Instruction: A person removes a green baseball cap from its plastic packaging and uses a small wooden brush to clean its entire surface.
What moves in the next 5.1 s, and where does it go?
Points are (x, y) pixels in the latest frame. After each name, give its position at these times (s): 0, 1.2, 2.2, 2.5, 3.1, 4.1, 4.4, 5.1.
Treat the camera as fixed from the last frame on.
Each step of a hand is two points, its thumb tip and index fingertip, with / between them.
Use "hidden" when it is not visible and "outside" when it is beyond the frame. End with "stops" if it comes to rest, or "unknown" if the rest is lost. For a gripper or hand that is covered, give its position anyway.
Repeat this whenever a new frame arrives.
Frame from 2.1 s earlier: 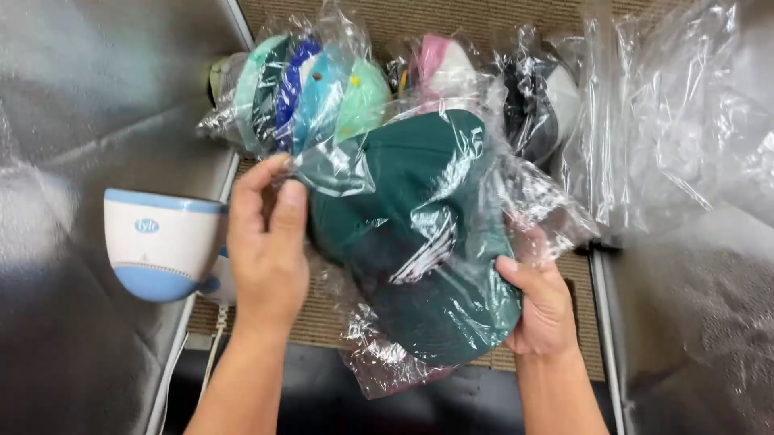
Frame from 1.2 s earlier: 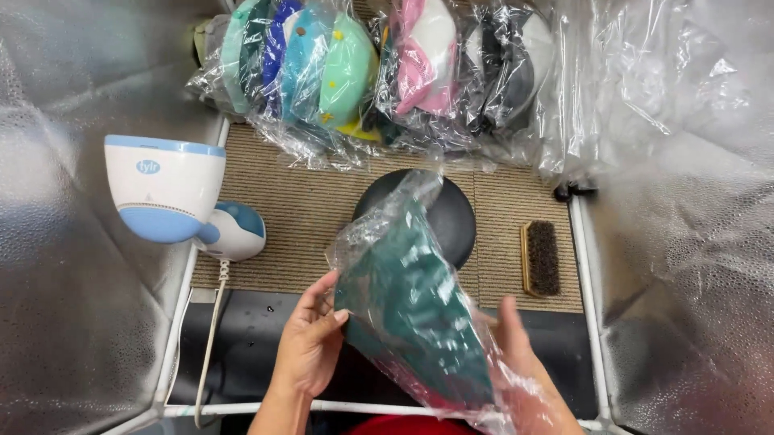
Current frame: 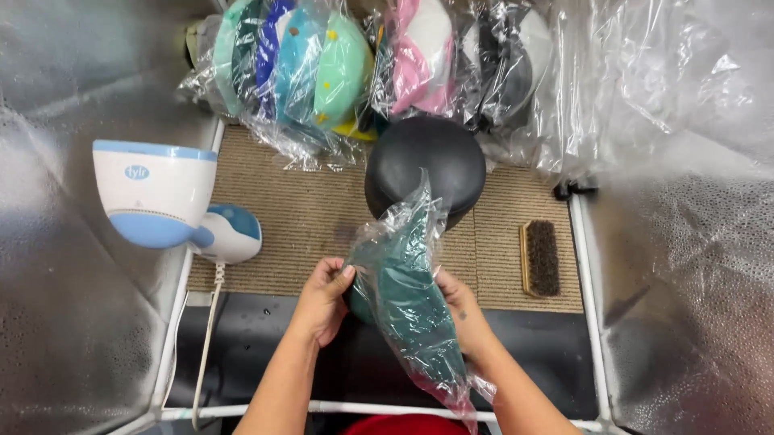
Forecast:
dark green baseball cap: (405, 296) (370, 332) (339, 325) (341, 325) (357, 321) (693, 357) (633, 342) (454, 297)
clear plastic bag: (414, 302) (434, 332) (411, 331) (412, 328) (430, 319) stops
left hand: (353, 266)/(348, 266) (321, 318)/(320, 293) (293, 287)/(289, 275) (292, 288)/(291, 276) (302, 280)/(303, 274) (302, 290)/(292, 287) (344, 308)/(350, 268) (390, 300)/(404, 276)
right hand: (411, 296)/(408, 289) (525, 314)/(545, 263) (546, 307)/(566, 288) (541, 290)/(541, 287) (547, 319)/(530, 315) (705, 333)/(698, 323) unknown

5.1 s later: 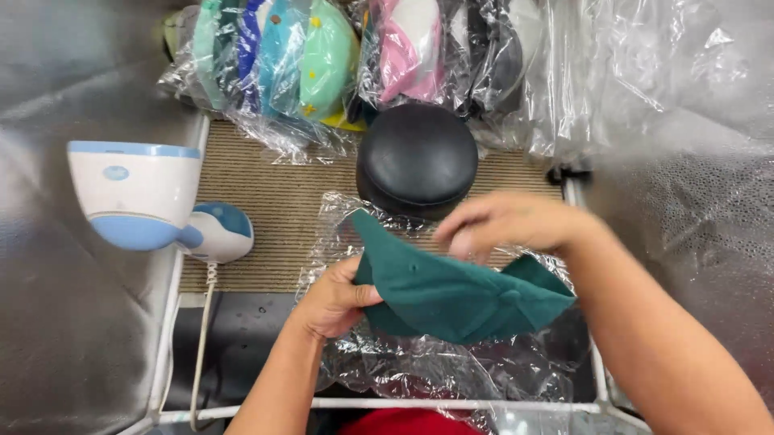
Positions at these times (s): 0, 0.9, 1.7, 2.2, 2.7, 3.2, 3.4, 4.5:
dark green baseball cap: (447, 290) (417, 176) (411, 194) (411, 193) (410, 188) (409, 192) (411, 196) (408, 205)
left hand: (383, 295)/(397, 271) (378, 229)/(379, 217) (361, 236)/(369, 229) (363, 232)/(373, 235) (364, 127)/(360, 131) (393, 122)/(386, 129) (387, 123)/(379, 131) (347, 187)/(354, 188)
right hand: (461, 248)/(442, 242) (433, 91)/(432, 92) (423, 125)/(416, 124) (465, 151)/(459, 143) (444, 116)/(437, 111) (415, 118)/(421, 125) (415, 120)/(420, 127) (458, 187)/(457, 176)

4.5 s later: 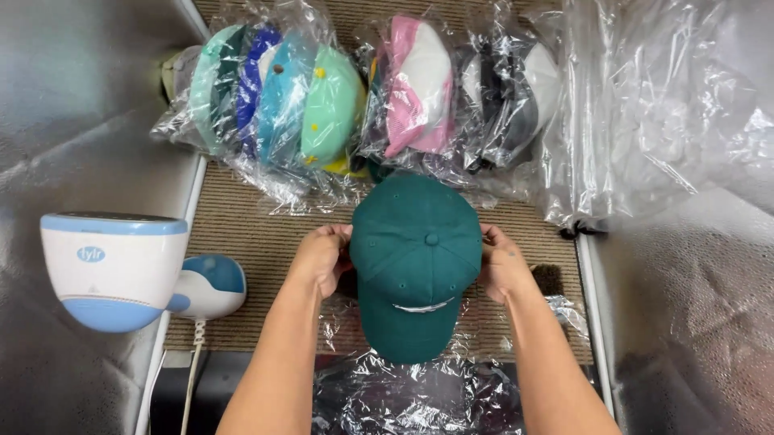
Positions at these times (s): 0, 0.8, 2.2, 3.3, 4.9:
clear plastic bag: (435, 384) (435, 384) outside (492, 343) hidden
left hand: (351, 230)/(358, 229) (346, 223)/(350, 226) (304, 408)/(306, 395) (381, 409)/(346, 319) (634, 146)/(649, 144)
right hand: (468, 239)/(467, 225) (468, 240)/(468, 235) outside outside/(676, 400) unknown

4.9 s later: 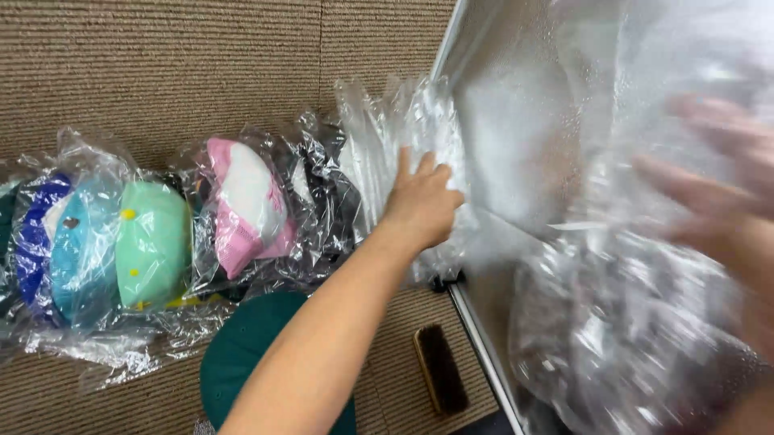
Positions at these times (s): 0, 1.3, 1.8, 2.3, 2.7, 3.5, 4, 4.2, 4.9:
dark green baseball cap: (260, 362) (260, 362) outside outside outside outside outside outside outside
small wooden brush: (441, 369) (441, 369) (441, 369) (441, 369) (437, 370) (296, 323) (279, 328) (273, 358) (275, 351)
left hand: (447, 210)/(459, 204) (423, 269)/(388, 214) outside outside outside outside outside outside outside

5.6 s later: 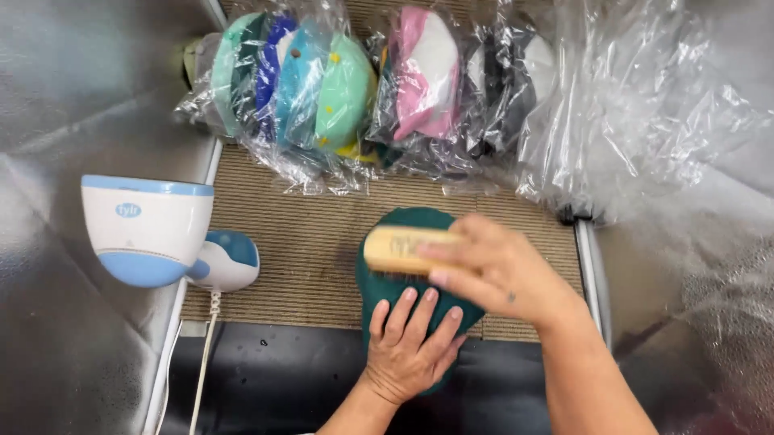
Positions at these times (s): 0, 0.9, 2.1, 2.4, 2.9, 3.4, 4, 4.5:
small wooden brush: (411, 251) (449, 236) (479, 247) (458, 215) (501, 287) (439, 233) (362, 222) (344, 264)
left hand: (461, 338)/(457, 311) (453, 340)/(451, 312) (447, 342)/(442, 309) (447, 344)/(442, 310) (455, 341)/(447, 305) (426, 251)/(425, 220) (374, 206)/(355, 214) (344, 267)/(334, 265)
right hand: (439, 259)/(424, 233) (465, 274)/(463, 238) (481, 286)/(487, 249) (465, 248)/(461, 219) (508, 309)/(510, 292) (448, 286)/(506, 238) (431, 299)/(473, 261) (433, 297)/(475, 261)

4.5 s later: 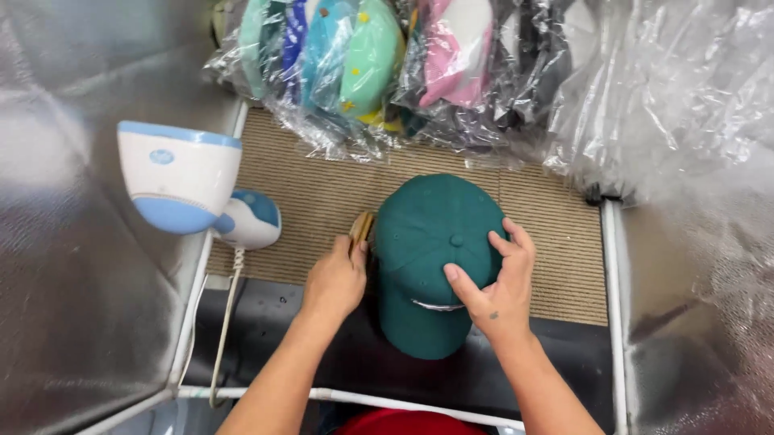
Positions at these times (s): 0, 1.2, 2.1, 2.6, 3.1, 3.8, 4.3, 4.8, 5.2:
dark green baseball cap: (435, 262) (437, 269) (436, 267) (444, 261) (446, 261) (450, 264) stops
small wooden brush: (360, 234) (409, 194) (362, 240) (412, 172) (493, 202) (414, 162) (415, 173) (405, 181) (440, 160)
left hand: (360, 240)/(350, 239) (425, 230)/(405, 198) (367, 251)/(357, 240) (416, 213)/(406, 184) (478, 209)/(485, 198) (425, 169)/(420, 160) (420, 165)/(409, 166) (406, 175)/(395, 174) (449, 172)/(450, 155)
right hand: (447, 272)/(492, 238) (456, 263)/(489, 236) (464, 264)/(493, 231) (461, 268)/(483, 242) (430, 298)/(457, 268) stops

